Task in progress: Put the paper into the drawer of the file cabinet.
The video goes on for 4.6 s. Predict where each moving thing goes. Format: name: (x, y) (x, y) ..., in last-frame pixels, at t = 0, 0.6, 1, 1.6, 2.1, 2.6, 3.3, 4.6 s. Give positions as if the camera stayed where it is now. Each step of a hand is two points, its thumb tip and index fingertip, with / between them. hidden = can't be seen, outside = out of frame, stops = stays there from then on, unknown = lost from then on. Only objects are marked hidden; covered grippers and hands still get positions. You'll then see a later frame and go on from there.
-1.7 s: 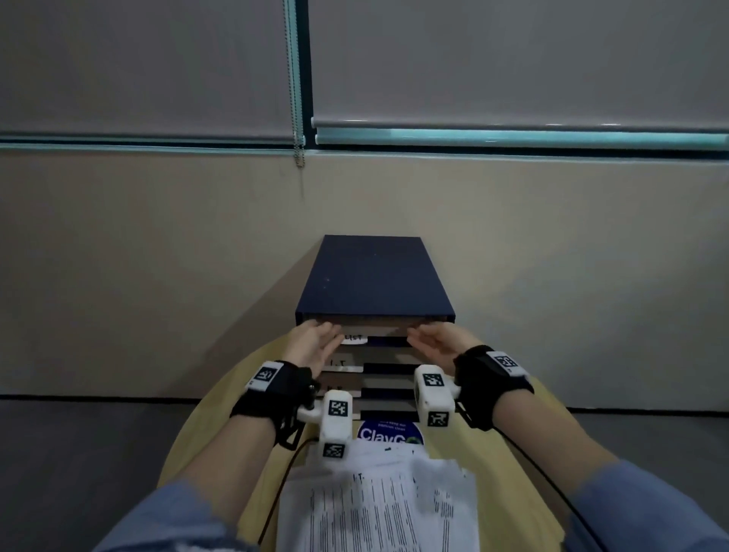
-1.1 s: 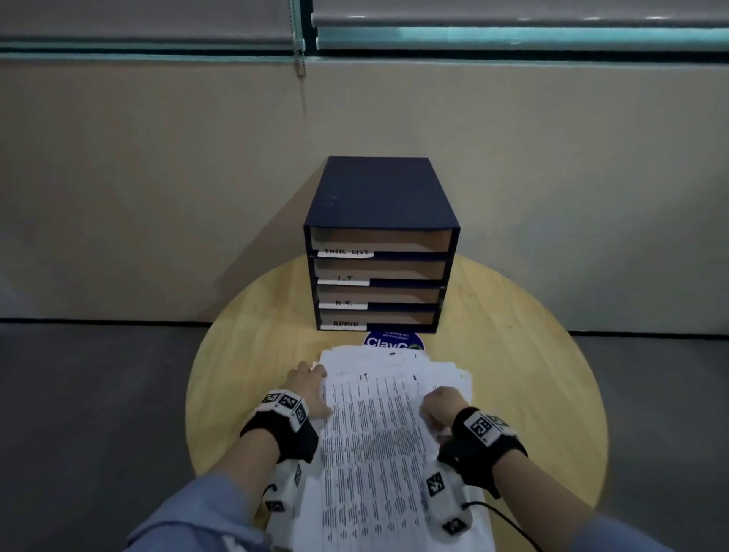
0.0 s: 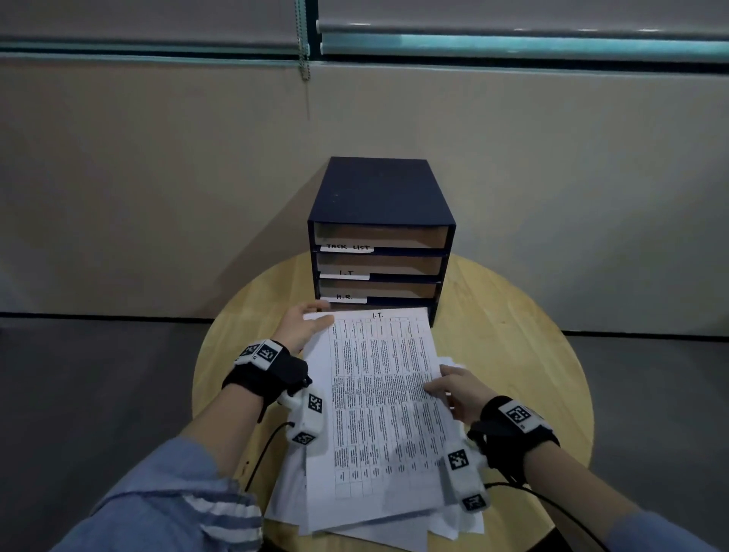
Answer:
printed sheet marked I.T.: (377, 401) (379, 301) (374, 271) hidden hidden hidden hidden hidden
printed sheet marked H.R.: hidden (369, 429) (369, 429) (369, 429) (375, 435) (375, 414) (373, 378) hidden
printed sheet marked Admin: hidden hidden hidden hidden hidden hidden (367, 497) (373, 421)
left hand: (335, 318)/(333, 308) (341, 347)/(347, 326) (335, 309)/(335, 294) (335, 318)/(339, 316) (333, 389)/(302, 371) (322, 365)/(313, 358) (328, 358)/(331, 351) (336, 363)/(335, 348)
right hand: (427, 391)/(423, 383) (420, 314)/(421, 314) (429, 327)/(424, 327) (417, 321)/(412, 325) (421, 399)/(424, 390) (425, 373)/(425, 364) (422, 408)/(419, 394) (420, 351)/(415, 352)

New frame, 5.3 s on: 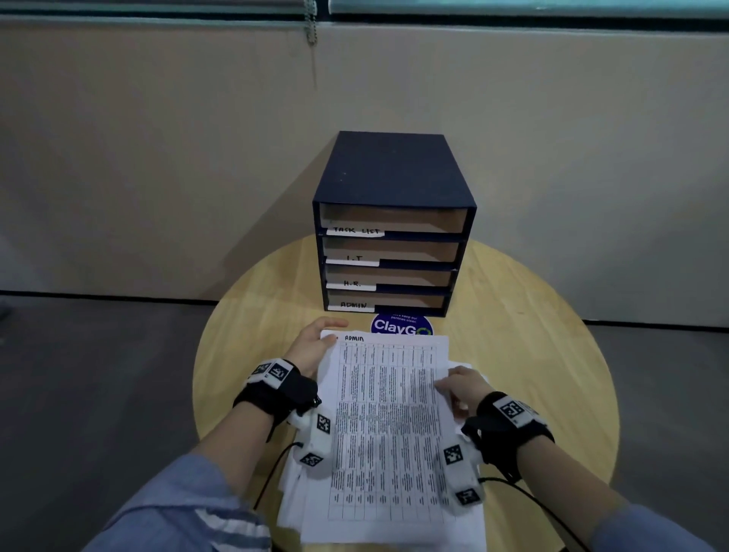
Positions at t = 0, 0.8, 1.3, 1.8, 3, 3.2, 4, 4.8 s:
printed sheet marked Admin: (384, 421) (389, 368) (381, 309) (373, 303) hidden hidden hidden hidden
printed sheet marked Task List: hidden (377, 420) (377, 420) (377, 420) (377, 420) (377, 424) (388, 324) (393, 228)
left hand: (333, 339)/(350, 327) (352, 370)/(358, 374) (346, 326)/(344, 313) (347, 308)/(351, 300) (358, 373)/(359, 330) (352, 356)/(358, 335) (346, 264)/(343, 273) (353, 239)/(356, 240)
right hand: (437, 388)/(442, 387) (436, 375)/(433, 372) (424, 345)/(422, 345) (407, 303)/(406, 305) (444, 389)/(441, 383) (443, 395)/(444, 384) (449, 365)/(441, 361) (438, 243)/(434, 246)

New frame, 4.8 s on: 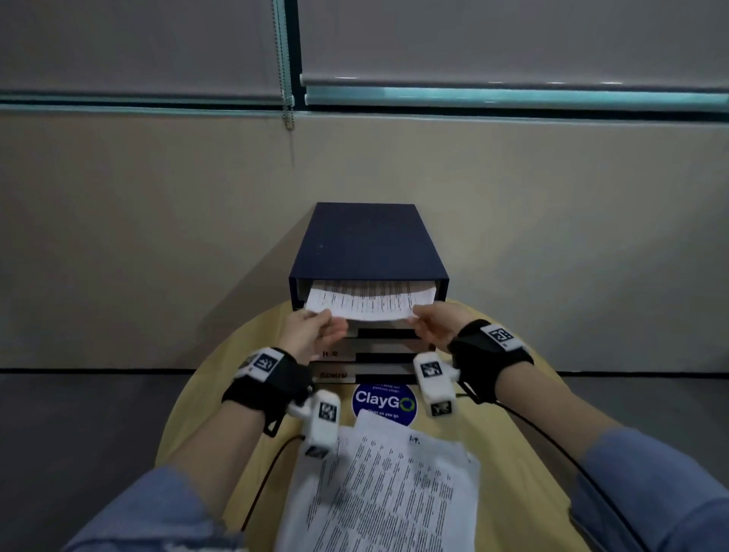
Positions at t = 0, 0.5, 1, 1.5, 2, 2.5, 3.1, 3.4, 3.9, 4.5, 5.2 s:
printed sheet marked I.T.: (385, 510) (385, 510) outside (375, 545) (352, 422) (358, 342) hidden hidden hidden hidden hidden
printed sheet marked H.R.: hidden hidden hidden hidden (350, 539) (350, 539) (350, 539) (353, 526) outside (343, 460) (363, 348)
left hand: (329, 313)/(332, 313) (339, 386)/(343, 385) (353, 472)/(338, 470) (317, 451)/(322, 458) (306, 371)/(309, 391) (316, 382)/(318, 377) (322, 376)/(325, 371) (302, 458)/(277, 435) (295, 465)/(292, 465) (299, 450)/(299, 451) (326, 359)/(325, 365)
right hand: (413, 313)/(410, 316) (423, 378)/(417, 380) (471, 470)/(469, 476) (450, 444)/(449, 441) (419, 427)/(410, 424) (411, 390)/(413, 391) (401, 368)/(394, 367) (410, 460)/(410, 461) (413, 469)/(414, 465) (401, 402)/(404, 410) (411, 404)/(407, 402)

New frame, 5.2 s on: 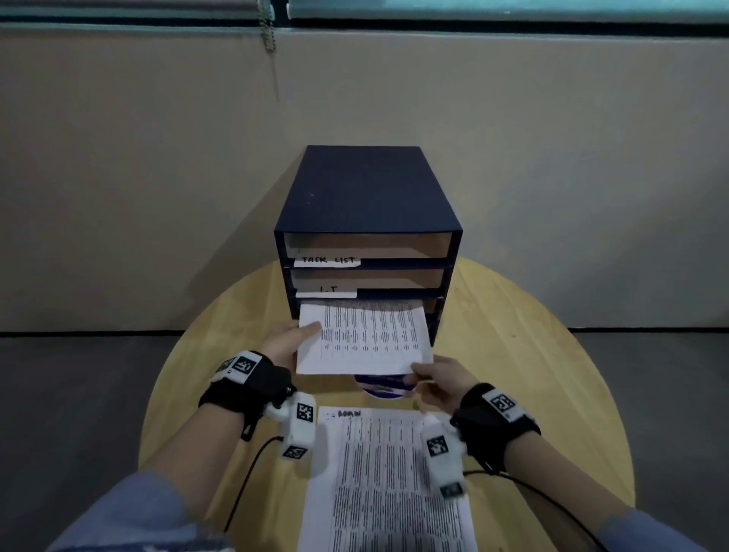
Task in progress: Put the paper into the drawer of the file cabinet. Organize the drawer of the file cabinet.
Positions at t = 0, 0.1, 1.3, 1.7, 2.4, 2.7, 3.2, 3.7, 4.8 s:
printed sheet marked Admin: (385, 503) (385, 503) (383, 453) (374, 393) (364, 359) (358, 355) (367, 335) hidden hidden
left hand: (321, 325)/(321, 330) (323, 335)/(322, 341) (315, 391)/(308, 376) (321, 409)/(322, 402) (323, 413)/(328, 409) (308, 402)/(314, 399) (323, 350)/(319, 340) (332, 360)/(334, 359) outside/(324, 26)
right hand: (415, 371)/(411, 369) (409, 354)/(408, 354) (443, 469)/(440, 464) (425, 412)/(423, 408) (421, 389)/(421, 387) (425, 399)/(421, 398) (411, 340)/(409, 333) (399, 354)/(394, 349) outside/(392, 23)

